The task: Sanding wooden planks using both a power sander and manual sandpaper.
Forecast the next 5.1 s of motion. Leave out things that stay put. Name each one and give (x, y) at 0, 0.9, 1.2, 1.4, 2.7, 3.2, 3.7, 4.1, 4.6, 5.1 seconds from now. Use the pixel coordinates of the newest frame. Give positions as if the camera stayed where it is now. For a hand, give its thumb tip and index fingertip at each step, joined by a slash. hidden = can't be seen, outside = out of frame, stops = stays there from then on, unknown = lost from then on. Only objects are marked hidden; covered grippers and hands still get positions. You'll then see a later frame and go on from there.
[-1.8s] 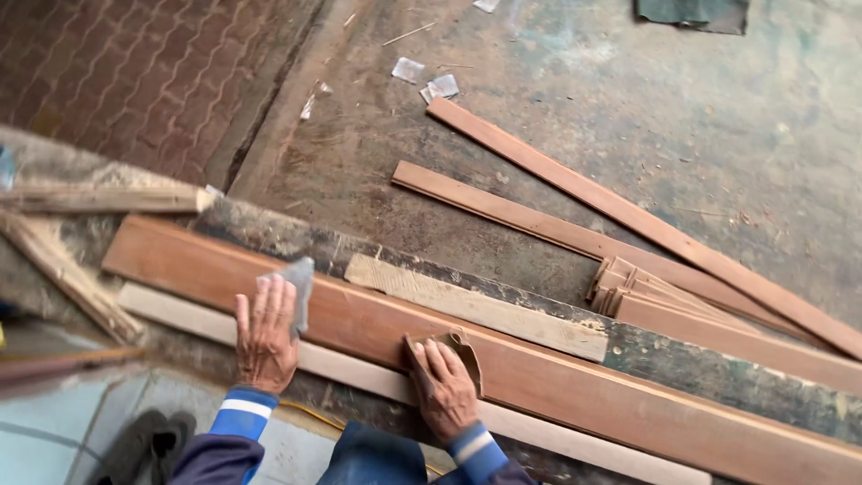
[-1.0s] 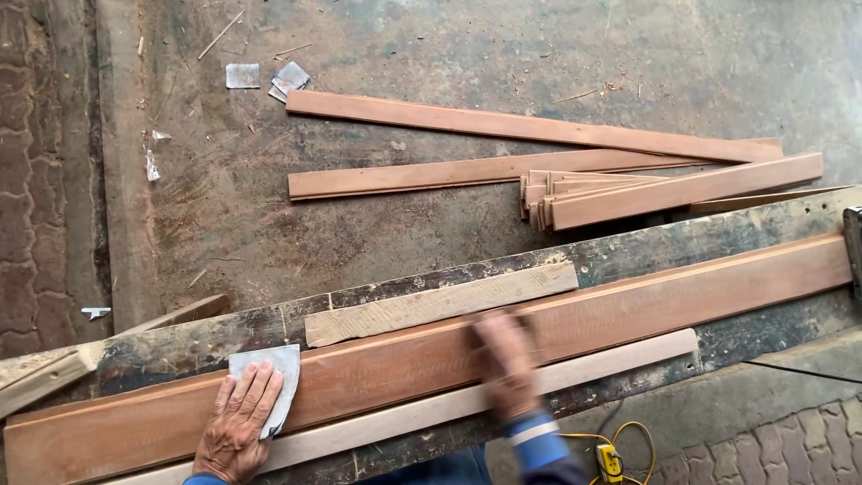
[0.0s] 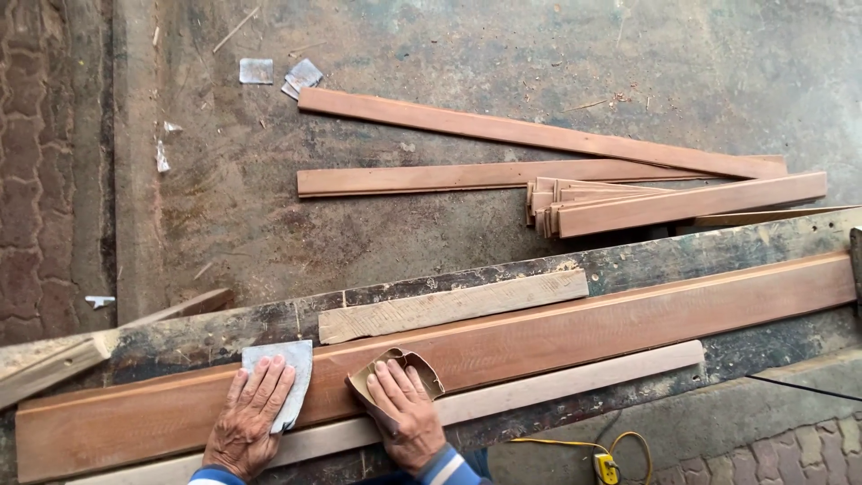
gray sandpaper sheet: (280, 377) (290, 373) (287, 369) (288, 368) (281, 372) (322, 346) (312, 350) stops
folded brown sandpaper: (395, 381) (512, 339) (431, 359) (569, 347) (411, 403) (466, 385) (623, 361) (705, 341) (691, 336) (708, 312)
left hand: (277, 408)/(291, 367) (287, 401)/(298, 360) (282, 401)/(296, 360) (283, 403)/(298, 358) (279, 410)/(293, 366) (359, 368)/(327, 335) (349, 371)/(319, 340) stops
right hand: (389, 414)/(371, 376) (486, 336)/(493, 313) (439, 391)/(406, 360) (545, 350)/(561, 326) (408, 428)/(386, 408) (472, 408)/(451, 395) (610, 372)/(588, 359) (704, 349)/(679, 334) (691, 350)/(677, 342) (684, 320)/(688, 297)

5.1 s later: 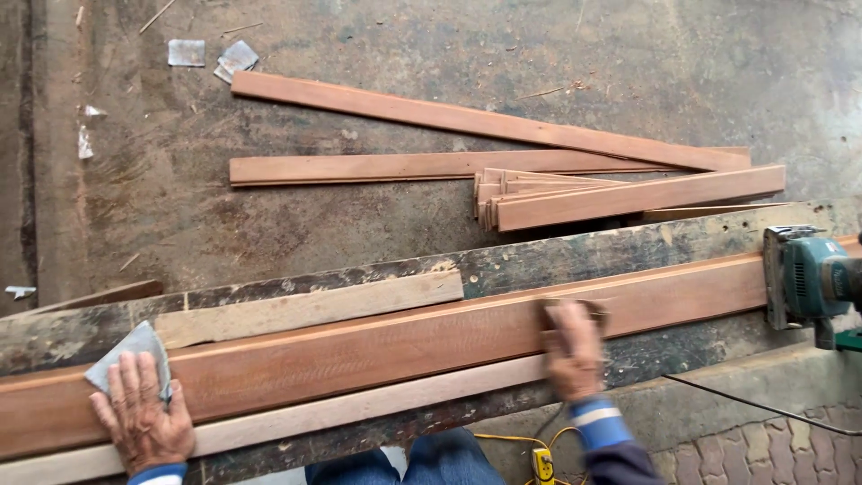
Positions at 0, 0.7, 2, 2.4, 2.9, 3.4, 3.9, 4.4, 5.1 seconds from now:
gray sandpaper sheet: (135, 361) (148, 357) (126, 357) (127, 350) (396, 313) (539, 292) (551, 281) (525, 288) (342, 342)
folded brown sandpaper: (571, 323) (399, 340) (546, 330) (547, 323) (535, 329) (581, 334) (636, 305) (644, 305) (556, 284)
left hand: (178, 384)/(145, 355) (189, 387)/(152, 346) (180, 387)/(117, 345) (164, 367)/(151, 340) (391, 338)/(399, 314) (539, 321)/(539, 311) (555, 300)/(557, 300) (515, 301)/(522, 305) (335, 361)/(326, 361)
right hand: (550, 331)/(553, 307) (380, 347)/(374, 323) (525, 331)/(530, 309) (527, 325)/(544, 307) (514, 332)/(527, 309) (552, 329)/(570, 309) (613, 301)/(630, 285) (619, 300)/(638, 285) (525, 283)/(528, 260)

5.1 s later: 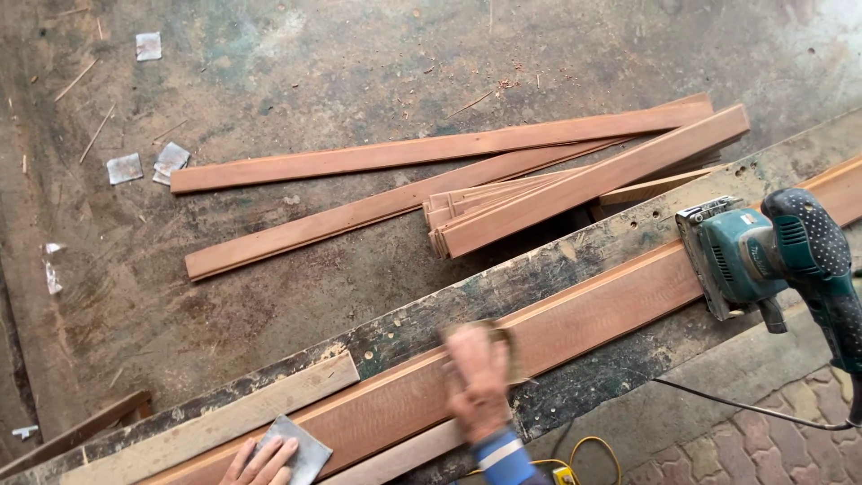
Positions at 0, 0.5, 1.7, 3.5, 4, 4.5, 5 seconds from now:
gray sandpaper sheet: (294, 451) (286, 458) outside (271, 444) (473, 329) (466, 345) (458, 362)
folded brown sandpaper: (483, 353) (477, 355) (506, 391) (411, 437) (574, 288) (577, 306) (613, 320)
left hand: (288, 476)/(279, 478) (279, 483)/outside outside (280, 447)/(285, 432) (462, 352)/(480, 325) unknown
right hand: (452, 358)/(450, 334) (463, 370)/(457, 341) (481, 399)/(488, 371) (377, 451)/(377, 416) (547, 294)/(556, 271) (544, 310)/(558, 286) (587, 318)/(604, 293)

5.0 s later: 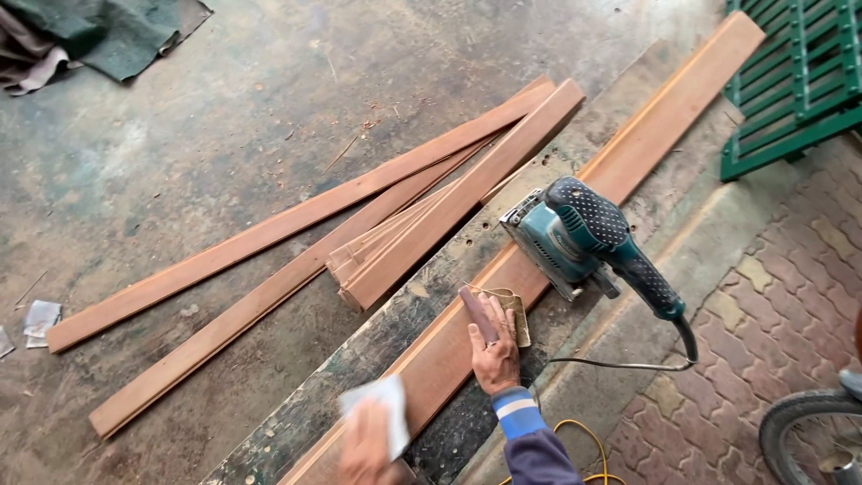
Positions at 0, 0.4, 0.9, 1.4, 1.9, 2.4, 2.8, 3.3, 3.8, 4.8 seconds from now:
gray sandpaper sheet: (377, 412) (401, 384) (461, 307) (356, 433) (335, 438) outside outside outside outside outside
folded brown sandpaper: (494, 317) (500, 319) (510, 305) (524, 280) (529, 275) outside outside (365, 474) (423, 452) (412, 418)
left hand: (389, 442)/(381, 406) (397, 409)/(407, 377) (469, 323)/(464, 316) (358, 452)/(361, 426) (334, 474)/(334, 431) outside outside outside outside outside
right hand: (472, 324)/(480, 296) (481, 327)/(491, 303) (498, 320)/(498, 319) (502, 286)/(513, 262) (501, 288)/(508, 264) outside outside outside/(325, 456) (399, 463)/(405, 437) (403, 429)/(402, 404)

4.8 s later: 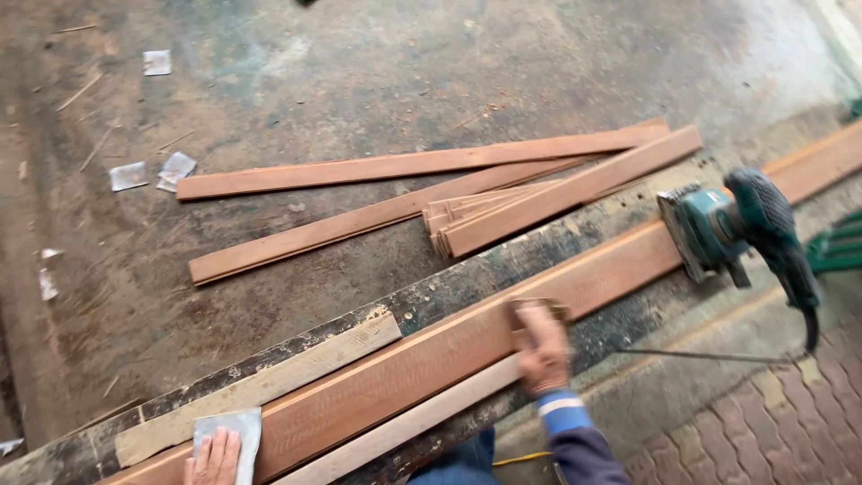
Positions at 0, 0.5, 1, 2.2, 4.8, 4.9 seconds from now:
gray sandpaper sheet: (229, 442) (262, 427) (273, 441) outside outside outside
folded brown sandpaper: (537, 321) (456, 371) (380, 406) (441, 362) hidden (194, 484)
left hand: (229, 450)/(222, 425) (301, 430)/(256, 417) (303, 445)/(261, 432) outside outside outside
right hand: (526, 327)/(532, 307) (482, 397)/(443, 384) (426, 415)/(375, 430) (465, 386)/(436, 389) unknown

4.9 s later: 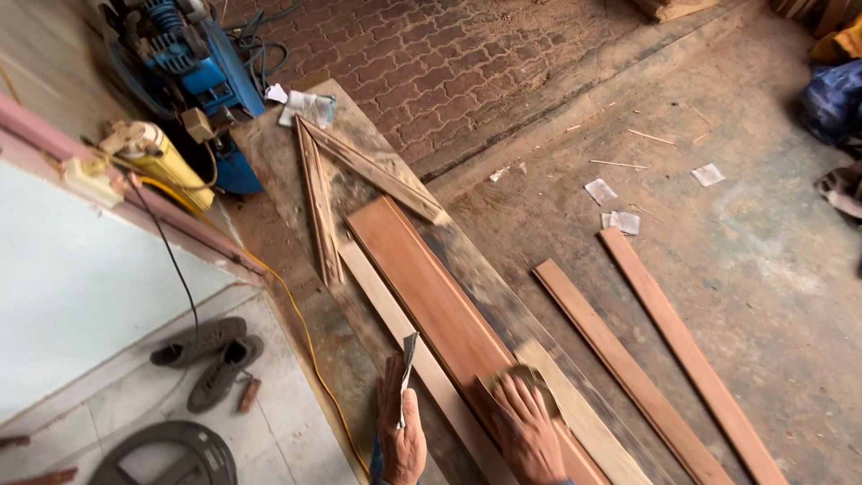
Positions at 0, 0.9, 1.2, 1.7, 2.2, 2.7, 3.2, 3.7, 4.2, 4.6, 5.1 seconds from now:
gray sandpaper sheet: (407, 370) (353, 204) (367, 233) (480, 356) (418, 283) (307, 180) (415, 303) (400, 257) (419, 276) (408, 245) (390, 226)
folded brown sandpaper: (519, 397) (480, 360) (457, 307) outside (523, 431) (378, 244) (499, 401) outside outside (529, 420) (472, 341)
left hand: (407, 390)/(401, 359) (349, 227)/(348, 193) (367, 260)/(371, 224) (468, 375)/(485, 344) (400, 299)/(418, 262) (302, 191)/(302, 175) (421, 322)/(422, 290) (419, 282)/(413, 261) (417, 292)/(427, 269) (400, 264)/(408, 233) (386, 245)/(393, 218)
right hand: (498, 418)/(499, 387) (463, 376)/(468, 338) (443, 339)/(445, 297) (524, 453)/(535, 404) (494, 447)/(497, 409) (364, 273)/(361, 239) unknown

